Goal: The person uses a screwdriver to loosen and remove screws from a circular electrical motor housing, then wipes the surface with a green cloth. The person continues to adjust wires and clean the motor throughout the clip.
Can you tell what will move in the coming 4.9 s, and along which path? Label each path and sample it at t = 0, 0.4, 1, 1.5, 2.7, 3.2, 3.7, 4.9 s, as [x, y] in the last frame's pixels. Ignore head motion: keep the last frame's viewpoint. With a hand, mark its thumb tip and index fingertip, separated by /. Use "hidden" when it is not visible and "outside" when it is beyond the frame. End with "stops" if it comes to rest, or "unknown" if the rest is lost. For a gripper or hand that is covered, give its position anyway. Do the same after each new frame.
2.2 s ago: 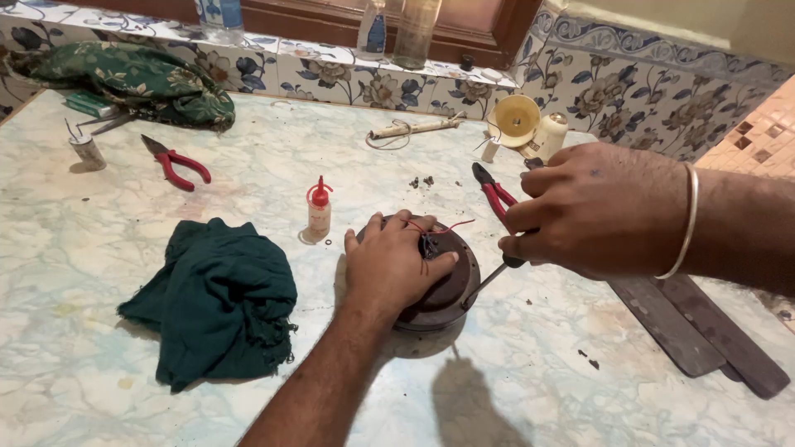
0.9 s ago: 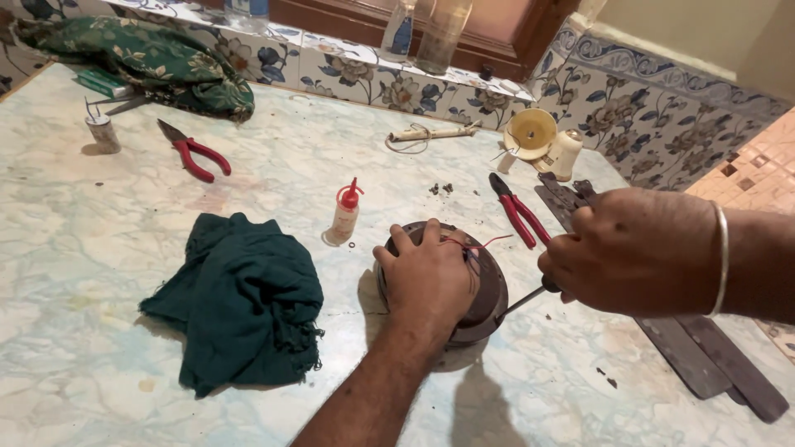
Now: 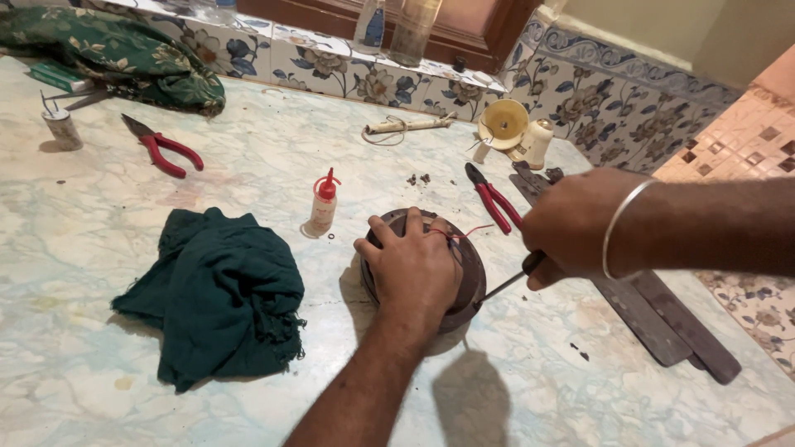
yellow and black screwdriver: [530, 263] [517, 269] [531, 272] [536, 263] [583, 277] [573, 283] [568, 284] [579, 275]
right hand: [539, 288]/[569, 273] [558, 250]/[537, 235] [544, 296]/[566, 251] [542, 280]/[583, 266] [596, 295]/[604, 281] [588, 305]/[607, 292] [583, 305]/[602, 291] [590, 294]/[608, 282]

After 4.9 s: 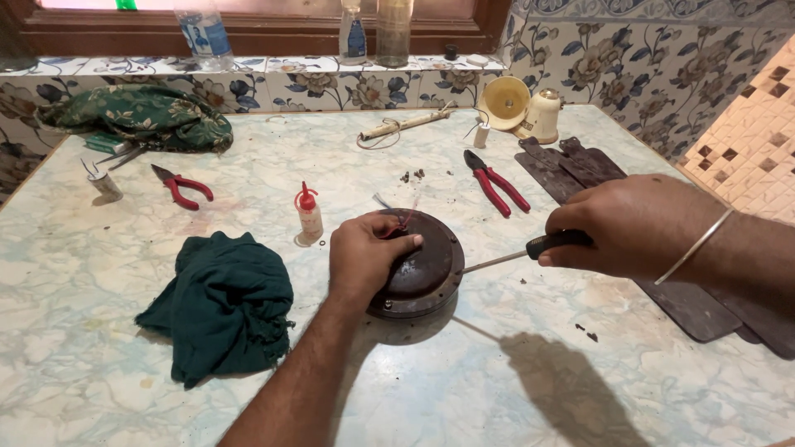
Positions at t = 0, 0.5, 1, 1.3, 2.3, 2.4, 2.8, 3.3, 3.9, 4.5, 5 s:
yellow and black screwdriver: [537, 248] [529, 248] [537, 229] [528, 231] [488, 239] [488, 239] [492, 250] [489, 246] stops
left hand: [420, 239]/[406, 229] [416, 241]/[411, 222] [426, 241]/[421, 231] [418, 243]/[418, 218] [416, 230]/[408, 217] [414, 231]/[407, 221] [418, 233]/[411, 220] [418, 232]/[406, 221] stops
right hand: [544, 266]/[572, 251] [537, 266]/[567, 250] [554, 244]/[570, 229] [555, 240]/[540, 217] [500, 248]/[516, 230] [506, 244]/[531, 226] [540, 241]/[543, 206] [512, 267]/[526, 230] [500, 267]/[536, 248] [491, 263]/[537, 241] [509, 259]/[544, 236]

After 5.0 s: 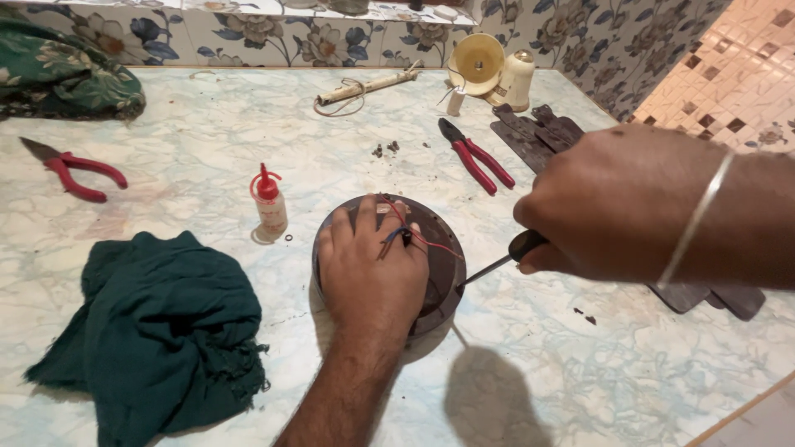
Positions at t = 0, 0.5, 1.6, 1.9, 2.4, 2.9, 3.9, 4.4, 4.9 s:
yellow and black screwdriver: [522, 247] [522, 246] [576, 214] [592, 220] [592, 228] [589, 232] [570, 230] [623, 241] [543, 257]
round dark brown motor housing: [391, 267] [391, 272] [408, 260] [406, 260] [404, 260] [404, 261] [400, 265] [398, 267] [405, 266]
left hand: [411, 233]/[395, 211] [406, 229]/[391, 212] [419, 227]/[406, 205] [418, 226]/[404, 206] [417, 227]/[402, 206] [417, 227]/[402, 206] [409, 229]/[389, 211] [409, 242]/[361, 234] [415, 239]/[408, 208]
right hand: [546, 270]/[583, 240] [550, 244]/[541, 218] [599, 180]/[578, 233] [608, 175]/[579, 225] [622, 187]/[591, 207] [616, 181]/[577, 232] [649, 138]/[613, 192] [742, 100]/[703, 184] [599, 138]/[592, 209]

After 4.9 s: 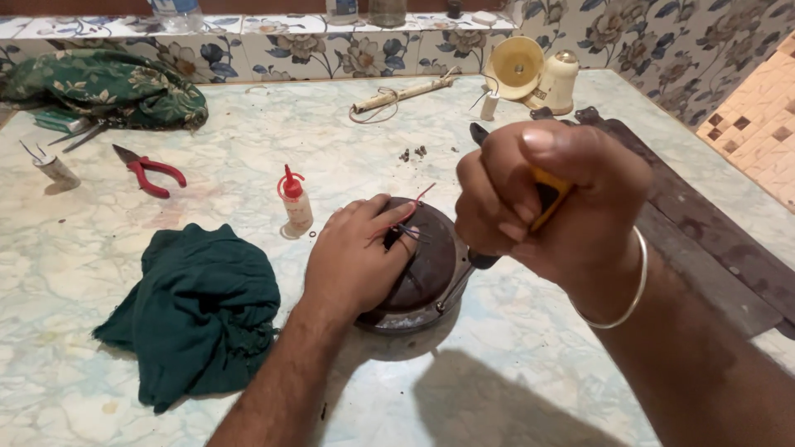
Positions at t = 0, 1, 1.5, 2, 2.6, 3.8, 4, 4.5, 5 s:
yellow and black screwdriver: [489, 253] [454, 250] [486, 263] [479, 252] [453, 239] [490, 269] [481, 254] [482, 259] [483, 269]
round dark brown motor housing: [402, 264] [395, 264] [392, 266] stops
left hand: [411, 239]/[409, 210] [416, 239]/[409, 209] [401, 233]/[383, 203] [406, 242]/[391, 211] [406, 241]/[399, 208] [403, 238]/[388, 211] [400, 244]/[374, 199] [313, 302]/[321, 269] [300, 282]/[314, 277]
right hand: [537, 140]/[541, 209] [473, 159]/[489, 213] [531, 170]/[499, 224] [521, 207]/[457, 202] [474, 189]/[467, 191] [507, 173]/[523, 197] [531, 132]/[499, 184] [523, 136]/[489, 194] [525, 169]/[500, 211]

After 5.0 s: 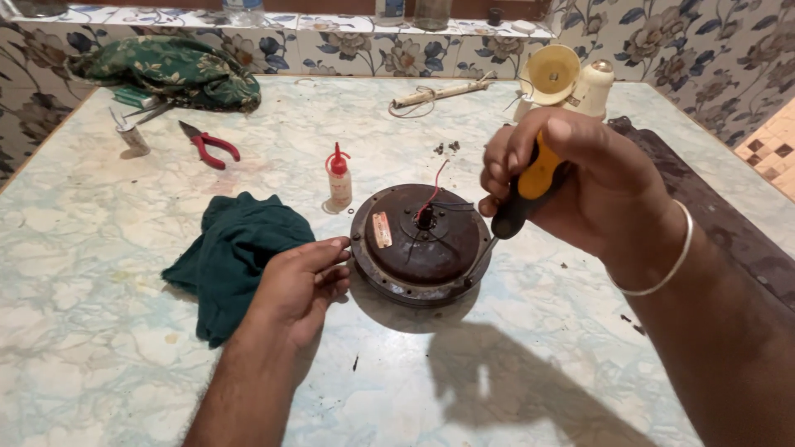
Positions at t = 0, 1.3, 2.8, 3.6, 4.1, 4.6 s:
yellow and black screwdriver: [512, 217] [515, 186] [507, 224] [472, 215] [500, 217] [494, 224]
left hand: [337, 245]/[348, 244] [446, 216]/[438, 198] [451, 219]/[437, 193] [445, 216]/[432, 191] [447, 205]/[433, 193] [443, 207]/[430, 193]
right hand: [555, 128]/[530, 168] [516, 124]/[525, 208] [531, 128]/[503, 207] [480, 98]/[501, 166] [523, 130]/[501, 204] [534, 128]/[498, 189]

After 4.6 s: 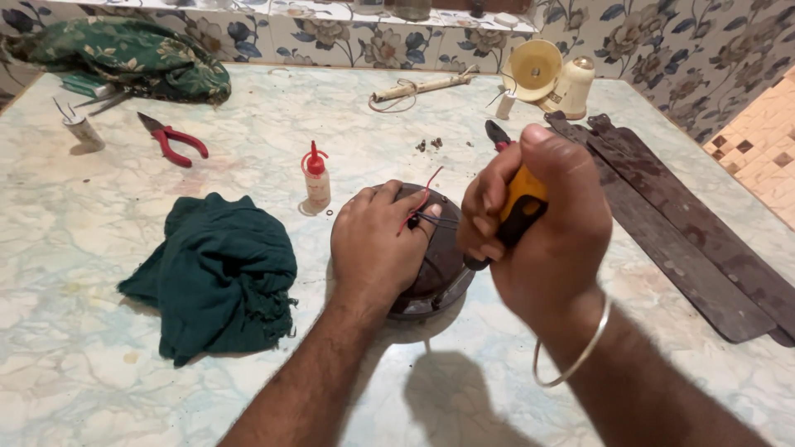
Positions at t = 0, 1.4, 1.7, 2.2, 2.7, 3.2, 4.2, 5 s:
yellow and black screwdriver: [499, 241] [500, 228] [498, 241] [504, 276] [483, 244] [472, 247] [457, 244] [469, 250]
left hand: [436, 211]/[421, 196] [425, 212]/[418, 192] [420, 208]/[414, 190] [419, 209]/[413, 195] [424, 212]/[422, 197] [422, 211]/[419, 197] [421, 217]/[418, 194] [418, 217]/[418, 192]
right hand: [546, 135]/[504, 201] [500, 146]/[501, 212] [562, 118]/[542, 177] [563, 153]/[579, 237] [518, 127]/[540, 188] [497, 132]/[524, 191] [458, 125]/[492, 185] [465, 151]/[450, 216]

